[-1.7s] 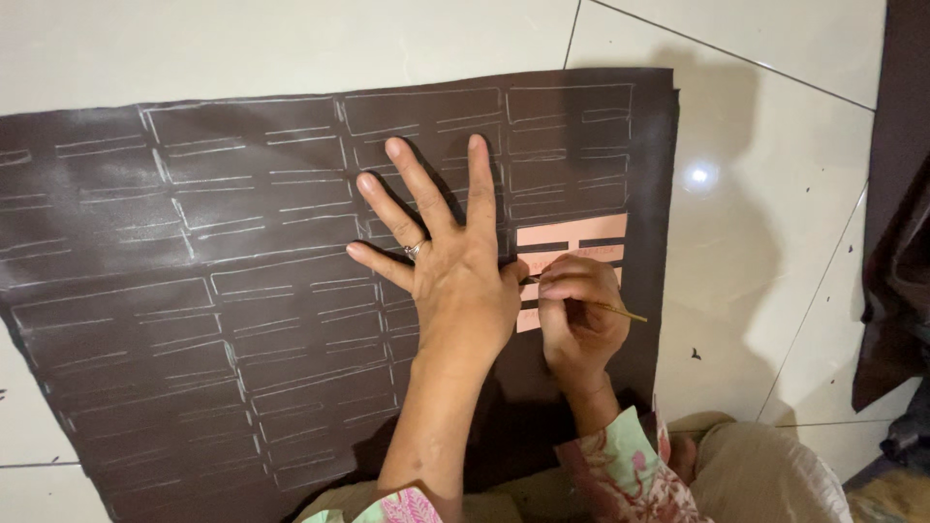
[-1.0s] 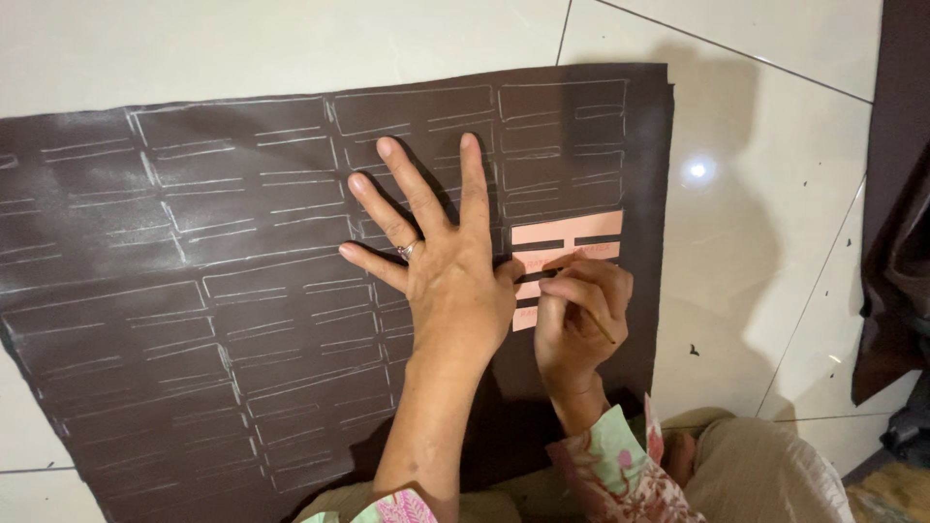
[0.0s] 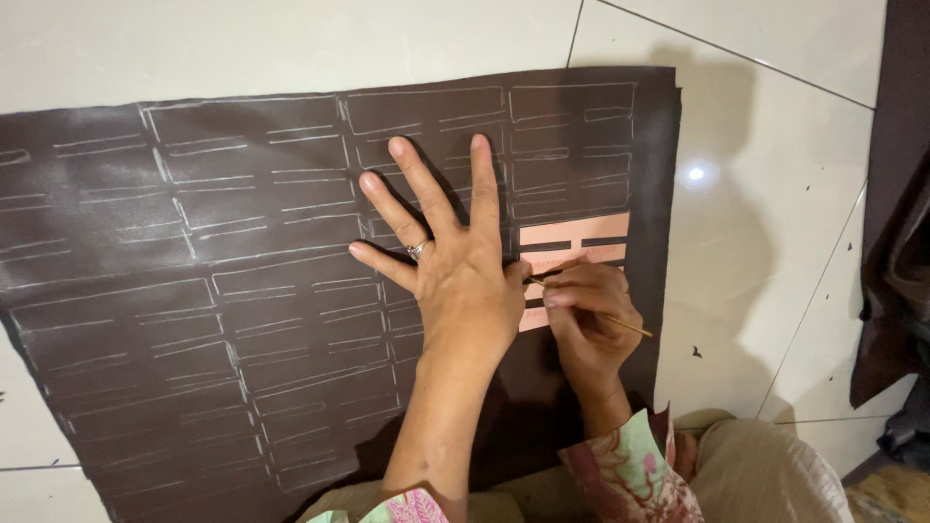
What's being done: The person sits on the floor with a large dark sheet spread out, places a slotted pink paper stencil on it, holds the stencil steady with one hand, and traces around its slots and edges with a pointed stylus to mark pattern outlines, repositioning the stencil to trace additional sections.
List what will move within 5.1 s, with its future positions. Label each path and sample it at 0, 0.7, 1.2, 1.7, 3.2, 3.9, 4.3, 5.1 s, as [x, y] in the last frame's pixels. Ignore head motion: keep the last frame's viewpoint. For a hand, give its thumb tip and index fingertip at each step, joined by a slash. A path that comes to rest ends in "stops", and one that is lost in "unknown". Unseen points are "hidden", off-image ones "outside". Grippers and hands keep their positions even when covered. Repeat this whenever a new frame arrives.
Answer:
thin gold stylus: [599, 312] [607, 312] [622, 309] [597, 312] [589, 314] [584, 313] [686, 323] [603, 303]
left hand: [519, 269]/[480, 141] [521, 270]/[485, 140] [523, 270]/[483, 144] [518, 269]/[483, 144] [524, 277]/[480, 141] [529, 296]/[480, 150] [528, 285]/[480, 147] [551, 291]/[517, 154]
right hand: [548, 292]/[556, 297] [567, 282]/[560, 285] [571, 286]/[577, 289] [541, 298]/[555, 303] [537, 303]/[546, 311] [538, 308]/[540, 311] [649, 294]/[652, 279] [579, 296]/[589, 276]

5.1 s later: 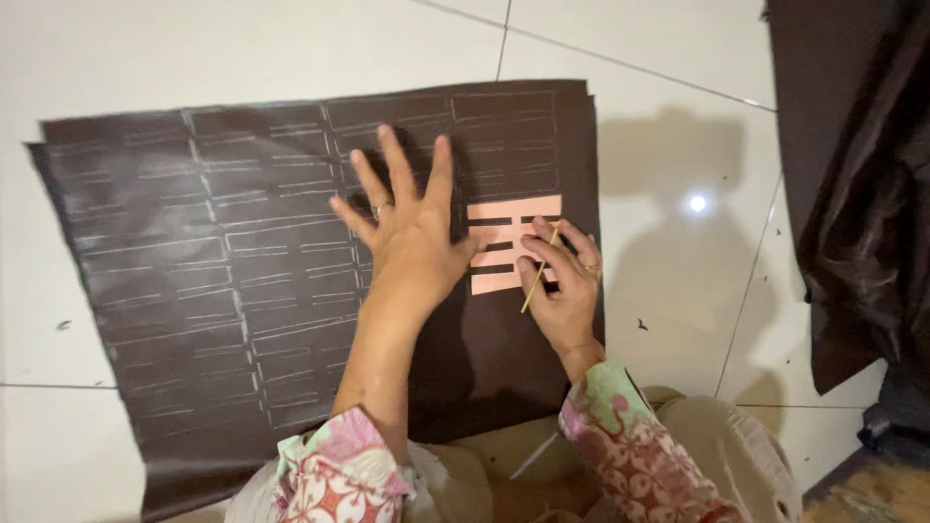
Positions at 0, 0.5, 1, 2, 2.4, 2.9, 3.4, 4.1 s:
thin gold stylus: [541, 269] [543, 267] [546, 275] [597, 256] [565, 276] [532, 297] [515, 291] [515, 294]
slotted pink paper stencil: [516, 244] [515, 247] [527, 264] [517, 244] stops
left hand: [483, 245]/[445, 136] outside [491, 291]/[533, 275] [479, 270]/[514, 253] [478, 268]/[512, 251] [492, 272]/[510, 250] stops
right hand: [522, 264]/[527, 245] [524, 263]/[527, 248] [525, 260]/[532, 243] [584, 251]/[577, 221] [542, 265]/[533, 246] [504, 282]/[503, 270] [486, 282]/[484, 273] [496, 280]/[491, 269]

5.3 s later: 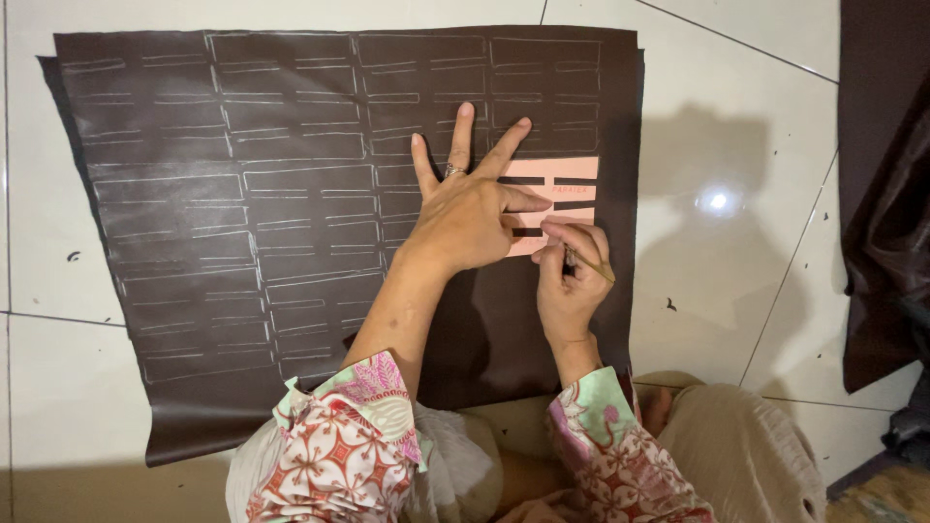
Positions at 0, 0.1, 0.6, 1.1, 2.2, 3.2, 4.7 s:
thin gold stylus: [580, 257] [579, 258] [567, 248] [556, 246] [584, 257] [548, 264] [543, 270]
left hand: [518, 237]/[544, 208] [511, 248]/[542, 210] [512, 247]/[544, 207] [517, 252]/[543, 210] [512, 245]/[544, 207] [509, 250]/[543, 205] [497, 243]/[540, 208]
right hand: [554, 236]/[548, 226] [553, 238]/[548, 227] [532, 240]/[540, 225] [521, 240]/[524, 222] [552, 244]/[559, 234] [517, 248]/[520, 239] [511, 252]/[510, 250]

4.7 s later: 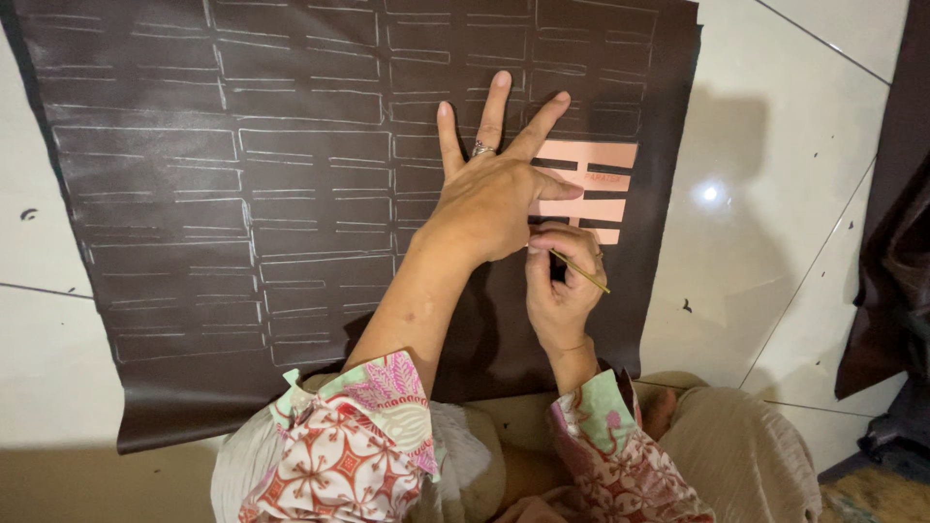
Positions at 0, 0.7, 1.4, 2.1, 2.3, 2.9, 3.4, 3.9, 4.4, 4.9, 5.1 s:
thin gold stylus: [570, 264] [574, 268] [575, 269] [590, 270] [601, 268] [616, 268] [639, 268] [654, 265] [664, 267] [684, 235] [629, 261]
left hand: [522, 232]/[573, 196] [527, 238]/[575, 196] [535, 247]/[574, 197] [531, 237]/[575, 199] [531, 235]/[574, 198] [532, 235]/[576, 198] [529, 235]/[577, 198] [533, 241]/[579, 200] [532, 244]/[578, 200] [530, 250]/[580, 203] [528, 250]/[585, 199]
right hand: [535, 242]/[536, 241] [535, 247]/[537, 248] [535, 252]/[537, 250] [555, 254]/[553, 251] [569, 256]/[564, 250] [584, 252]/[580, 251] [605, 247]/[603, 246] [622, 248]/[621, 240] [634, 245]/[631, 236] [664, 256]/[658, 216] [612, 270]/[613, 215]

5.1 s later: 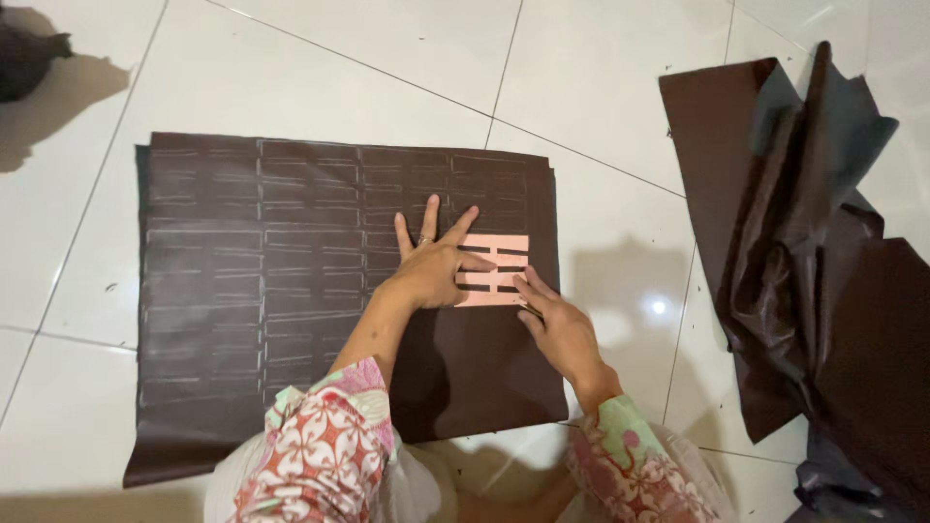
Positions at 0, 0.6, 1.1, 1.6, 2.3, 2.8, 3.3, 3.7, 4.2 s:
thin gold stylus: [532, 309] [524, 301] [532, 330] [541, 328] [539, 318] [537, 305] [582, 283] [580, 281] [559, 287]
left hand: [459, 302]/[493, 266] [344, 522]/[384, 469] outside outside [500, 424]/[520, 384] [558, 351]/[556, 291] [536, 348]/[535, 294] [526, 348]/[525, 298] [525, 347]/[520, 302]
right hand: [522, 317]/[515, 278] [527, 295]/[523, 278] [559, 341]/[523, 292] [562, 339]/[524, 300] [567, 332]/[530, 288] [560, 316]/[528, 283] [575, 278]/[552, 256] [571, 260]/[545, 265] [527, 283]/[525, 273]

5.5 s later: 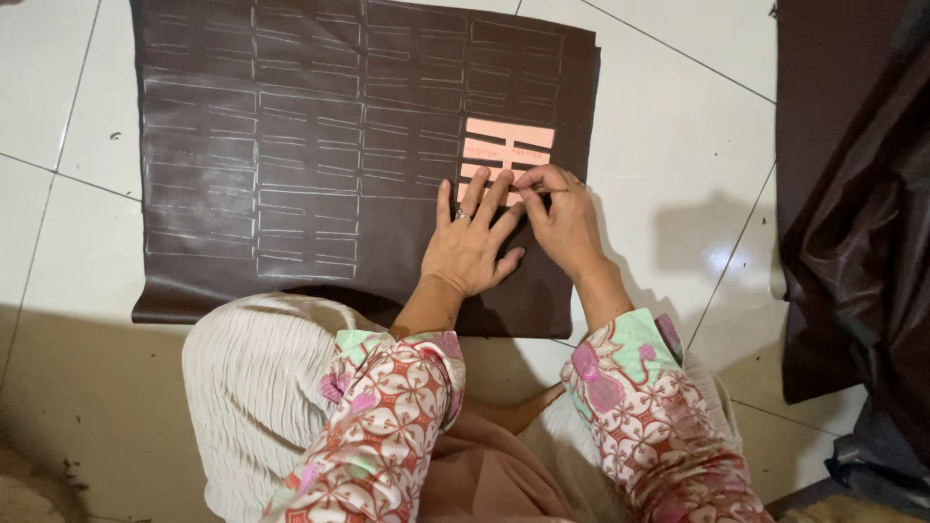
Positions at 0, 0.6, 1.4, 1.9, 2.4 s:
thin gold stylus: [545, 190] [565, 187] [585, 183] [551, 192] [551, 193]
right hand: [525, 190]/[528, 183] [549, 189]/[546, 182] [556, 176]/[558, 172] [526, 186]/[524, 182] [535, 190]/[533, 185]

